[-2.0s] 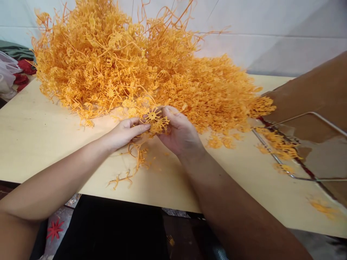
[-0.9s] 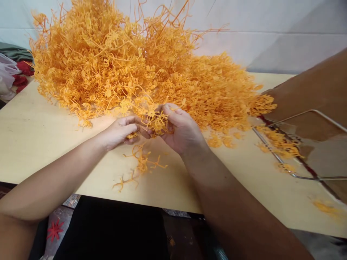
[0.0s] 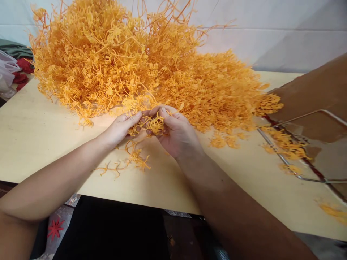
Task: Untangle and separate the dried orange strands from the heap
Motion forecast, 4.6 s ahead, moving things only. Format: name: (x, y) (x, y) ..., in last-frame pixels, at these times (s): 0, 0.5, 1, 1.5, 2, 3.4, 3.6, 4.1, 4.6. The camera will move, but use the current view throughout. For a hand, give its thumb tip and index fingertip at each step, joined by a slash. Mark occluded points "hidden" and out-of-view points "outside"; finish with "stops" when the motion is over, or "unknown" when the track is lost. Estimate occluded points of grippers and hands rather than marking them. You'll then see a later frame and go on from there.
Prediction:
thin branching orange sprig: (136, 144) (171, 166) (137, 158) (138, 168) (140, 165) (118, 134) (116, 133) (113, 133) (113, 137)
left hand: (146, 113)/(154, 116) (141, 113)/(137, 125) (137, 115)/(133, 120) (292, 36)/(261, 26) (185, 110)/(178, 112) (133, 105)/(128, 114) (130, 102)/(127, 113) (128, 100)/(126, 113) (133, 105)/(130, 117)
right hand: (157, 106)/(155, 115) (167, 111)/(175, 128) (139, 119)/(140, 129) (129, 128)/(131, 135) (143, 108)/(133, 118) (139, 122)/(149, 109) (145, 120)/(155, 105) (135, 186)/(132, 187) (195, 128)/(192, 131)

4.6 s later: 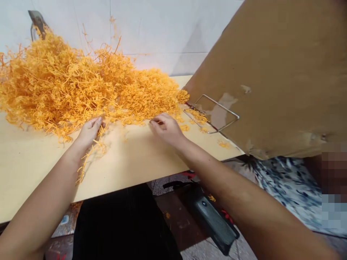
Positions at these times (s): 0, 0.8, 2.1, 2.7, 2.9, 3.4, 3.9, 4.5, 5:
thin branching orange sprig: (95, 146) (116, 142) (118, 144) (117, 145) (116, 144) (130, 158) (130, 152) (130, 155) (116, 144)
left hand: (104, 117)/(105, 127) (117, 130)/(115, 127) (123, 132)/(119, 129) (119, 126)/(116, 127) (117, 126)/(115, 126) (121, 133)/(119, 132) (122, 131)/(118, 131) (116, 129)/(114, 132) (108, 135)/(111, 129)
right hand: (150, 123)/(150, 125) (121, 121)/(121, 123) (117, 125)/(121, 127) (114, 134)/(121, 133) (114, 134)/(118, 134) (121, 138)/(127, 138) unknown

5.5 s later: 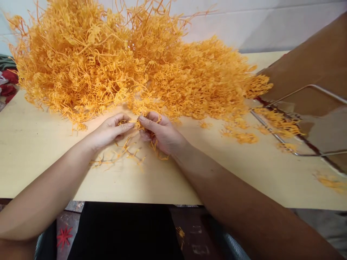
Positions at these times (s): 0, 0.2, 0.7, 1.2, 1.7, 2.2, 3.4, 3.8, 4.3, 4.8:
thin branching orange sprig: (132, 142) (131, 144) (130, 187) (137, 148) (145, 151) (148, 178) (139, 153) (136, 153) (135, 151) (167, 109)
left hand: (137, 125)/(131, 125) (130, 117)/(124, 120) (116, 110)/(111, 113) (124, 131)/(129, 119) (134, 117)/(128, 123) (114, 112)/(111, 114) (222, 38)/(238, 32) (206, 56)/(211, 54) (218, 46)/(222, 48) (142, 141)/(136, 125)
right hand: (138, 118)/(150, 124) (135, 122)/(148, 129) (125, 151)/(141, 155) (133, 129)/(138, 133) (132, 123)/(142, 136) (127, 143)/(146, 150) (125, 141)/(131, 137) (127, 138)/(137, 134) (128, 126)/(135, 129) (196, 73)/(173, 96)

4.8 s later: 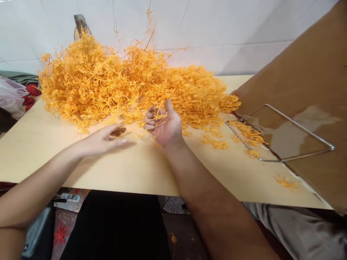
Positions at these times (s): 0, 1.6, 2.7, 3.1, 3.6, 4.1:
right hand: (169, 96)/(155, 111) (145, 116)/(145, 114) (149, 110)/(146, 121) (152, 113)/(153, 112) (139, 117)/(138, 121) unknown

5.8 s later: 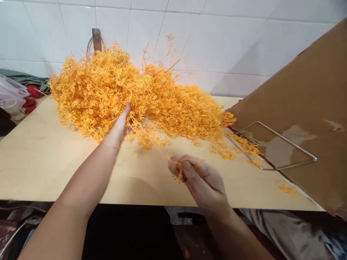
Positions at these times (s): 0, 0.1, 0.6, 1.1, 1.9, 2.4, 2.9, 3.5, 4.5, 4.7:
long bushy orange sprig: (149, 136) (153, 136) (170, 135) (188, 152) (227, 170) (218, 169) (218, 169) (204, 161) (192, 115) (200, 111)
large tangled heap of orange strands: (106, 91) (105, 91) (106, 90) (115, 89) (98, 82) (105, 82) (104, 87) stops
single orange floret: hidden hidden hidden (173, 178) (174, 179) (174, 179) (174, 179) (174, 179) (174, 179) (160, 165)
left hand: (129, 103)/(135, 110) (130, 104)/(135, 111) (134, 115)/(132, 120) (148, 124)/(145, 138) (107, 104)/(105, 103) (109, 106)/(108, 104) (149, 123)/(154, 119) (132, 123)/(128, 117) (175, 155)/(164, 140) (174, 174)/(165, 157)
right hand: (185, 161)/(178, 176) (201, 156)/(193, 173) (194, 146)/(212, 159) (206, 160)/(232, 172) (245, 173)/(268, 181) (251, 171)/(262, 167) (250, 144)/(274, 127) (201, 154)/(196, 154) (205, 101)/(198, 108) (212, 101)/(209, 106)

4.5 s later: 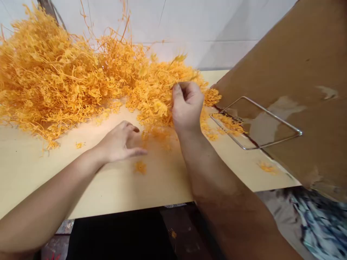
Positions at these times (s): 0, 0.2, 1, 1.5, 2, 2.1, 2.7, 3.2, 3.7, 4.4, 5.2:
long bushy orange sprig: (161, 103) (169, 97) (132, 151) (133, 154) (135, 156) (135, 157) (136, 160) (144, 160) (147, 166) (143, 163) (139, 160)
left hand: (148, 152)/(139, 134) (149, 173)/(141, 153) (99, 96)/(123, 107) (117, 112)/(118, 116) (136, 125)/(128, 121) (136, 126)/(128, 121) (124, 117)/(121, 120) (129, 123)/(125, 126) (115, 119)/(116, 116) (123, 122)/(122, 127) (128, 118)/(127, 125)
right hand: (177, 83)/(172, 92) (186, 82)/(184, 88) (128, 125)/(129, 130) (124, 131)/(121, 129) (125, 122)/(131, 128) (124, 123)/(129, 128) (136, 111)/(137, 120) (132, 111)/(142, 124) (121, 131)/(131, 141) (118, 134)/(121, 140) (122, 120)/(132, 130)

